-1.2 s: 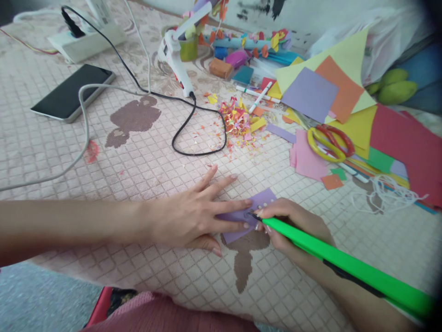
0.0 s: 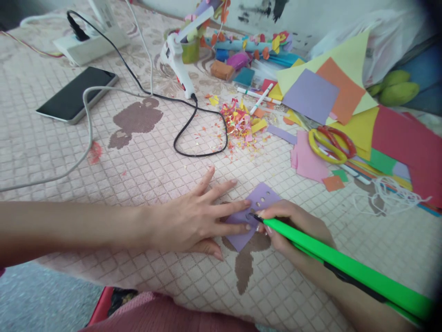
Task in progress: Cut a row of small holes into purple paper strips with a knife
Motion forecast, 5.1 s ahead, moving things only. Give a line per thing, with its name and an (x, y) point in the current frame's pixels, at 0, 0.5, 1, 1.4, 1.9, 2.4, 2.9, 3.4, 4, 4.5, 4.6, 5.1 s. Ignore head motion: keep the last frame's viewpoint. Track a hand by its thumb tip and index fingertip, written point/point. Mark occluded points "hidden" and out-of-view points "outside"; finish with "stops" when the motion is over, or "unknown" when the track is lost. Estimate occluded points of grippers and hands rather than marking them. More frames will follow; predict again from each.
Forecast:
green utility knife: (340, 263) (340, 264) (340, 264) (341, 262) (339, 265) (338, 265) (339, 265) (340, 266) (342, 266) (346, 261) (346, 262) (350, 261)

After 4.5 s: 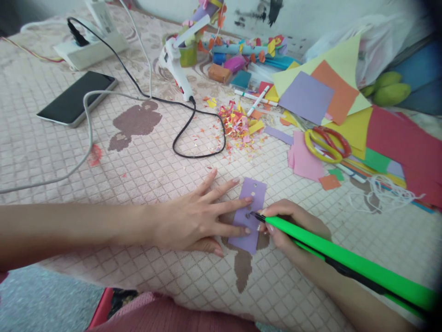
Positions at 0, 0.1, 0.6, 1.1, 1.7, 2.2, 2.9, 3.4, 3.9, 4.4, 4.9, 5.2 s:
purple paper strip with holes: (248, 214) (248, 214) (248, 214) (248, 214) (249, 215) (249, 214) (249, 215) (250, 215) (250, 216) (250, 219) (242, 214) (228, 202)
green utility knife: (341, 257) (342, 258) (345, 257) (361, 240) (355, 239) (353, 234) (361, 224) (367, 225) (385, 228) (381, 224) (375, 219) (372, 219)
left hand: (221, 254)/(248, 234) (222, 253)/(248, 233) (222, 255)/(248, 233) (229, 251)/(251, 220) (239, 230)/(245, 215) (241, 213)/(237, 216) (247, 190)/(243, 194) (244, 214)/(265, 205) (245, 232)/(272, 220) (241, 238)/(271, 229) (242, 209)/(242, 202) (229, 180)/(245, 167)
right hand: (267, 219)/(263, 219) (268, 219)/(263, 219) (265, 219)/(262, 219) (278, 204)/(277, 199) (275, 203)/(272, 199) (277, 201)/(275, 197) (285, 195)/(285, 191) (291, 194)/(293, 189) (303, 189)/(307, 186) (303, 190)/(307, 186) (307, 190)/(311, 185) (304, 191)/(307, 185)

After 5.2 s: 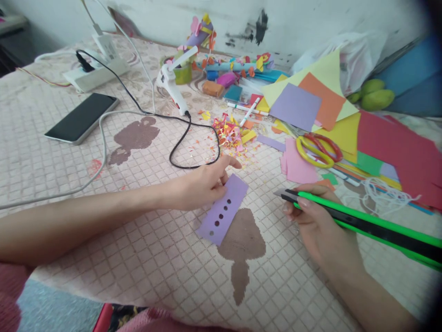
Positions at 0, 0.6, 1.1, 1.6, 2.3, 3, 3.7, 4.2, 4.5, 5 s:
purple paper strip with holes: (223, 210) (223, 216) (222, 219) (222, 219) (222, 220) (221, 219) (222, 217) stops
green utility knife: (360, 223) (337, 229) (312, 220) (311, 218) (309, 219) (311, 222) (311, 223) (310, 230) (307, 238) (303, 241)
left hand: (224, 189)/(239, 176) (228, 217)/(243, 193) (229, 220)/(243, 195) (229, 219)/(244, 194) (230, 220)/(245, 199) (220, 233)/(224, 217) (210, 242)/(235, 224) stops
right hand: (296, 197)/(298, 192) (263, 211)/(260, 205) (243, 203)/(238, 205) (243, 205)/(238, 204) (242, 203)/(238, 204) (242, 206)/(238, 206) (243, 208)/(237, 207) stops

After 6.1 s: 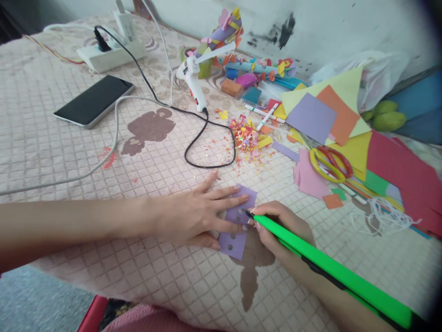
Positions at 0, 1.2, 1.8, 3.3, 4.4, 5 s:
green utility knife: (323, 265) (326, 264) (329, 266) (334, 262) (331, 257) (326, 255)
left hand: (221, 248)/(245, 232) (222, 244)/(245, 228) (222, 248)/(247, 229) (224, 253)/(250, 231) (229, 242)/(246, 224) (231, 235)/(245, 196)
right hand: (258, 220)/(253, 216) (260, 220)/(255, 217) (260, 221)/(254, 217) (263, 221)/(260, 216) (267, 211)/(266, 204) (265, 210)/(264, 203)

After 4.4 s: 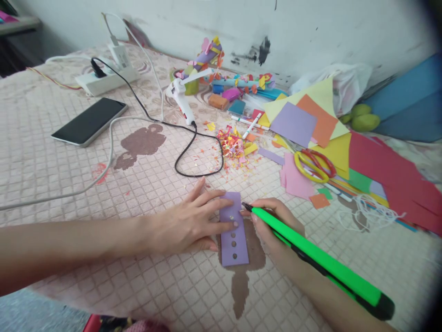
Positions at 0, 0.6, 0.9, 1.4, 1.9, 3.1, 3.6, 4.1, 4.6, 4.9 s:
purple paper strip with holes: (233, 228) (232, 228) (232, 228) (232, 228) (232, 228) (232, 228) (232, 229) (235, 250) (236, 256) (235, 254)
green utility knife: (314, 255) (310, 254) (308, 248) (302, 242) (310, 233) (326, 235) (327, 235) (331, 235) (334, 232) (331, 241)
left hand: (219, 249)/(236, 229) (220, 241)/(233, 202) (222, 229)/(229, 200) (216, 195)/(212, 195) (218, 201)/(212, 203) (218, 223)/(230, 208) (217, 207)/(229, 196) (221, 233)/(237, 211) (223, 239)/(238, 226) (222, 320)/(245, 322)
right hand: (254, 215)/(253, 209) (253, 214)/(252, 207) (254, 212)/(254, 206) (253, 209)/(253, 204) (257, 205)/(257, 201) (265, 205)/(265, 199) (265, 204)/(265, 198) (268, 204)/(270, 198) (270, 204)/(271, 198) (263, 211)/(264, 206)

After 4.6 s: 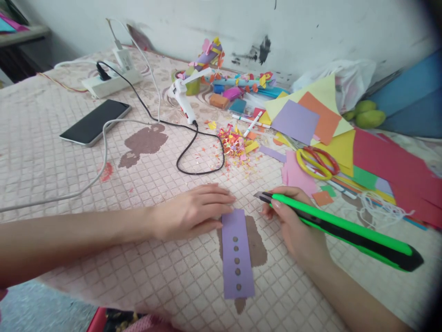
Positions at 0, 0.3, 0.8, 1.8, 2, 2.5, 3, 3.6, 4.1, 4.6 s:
purple paper strip with holes: (237, 252) (236, 251) (231, 247) (229, 254) stops
green utility knife: (336, 227) (332, 236) (333, 230) (322, 255) (322, 255) (321, 253) (321, 252) (318, 251) (319, 256) (319, 256)
left hand: (224, 235)/(239, 222) (223, 313)/(246, 317) (215, 319)/(225, 313) (235, 249)/(241, 214) (233, 248)/(242, 214) (233, 248)/(241, 216) (232, 250)/(241, 215) (235, 249)/(242, 216) (233, 249)/(243, 217) (229, 249)/(241, 217)
right hand: (271, 201)/(272, 194) (264, 208)/(265, 202) (265, 207)/(264, 200) (250, 231)/(247, 233) (250, 232)/(246, 233) (250, 234)/(245, 233) (250, 235)/(246, 235) stops

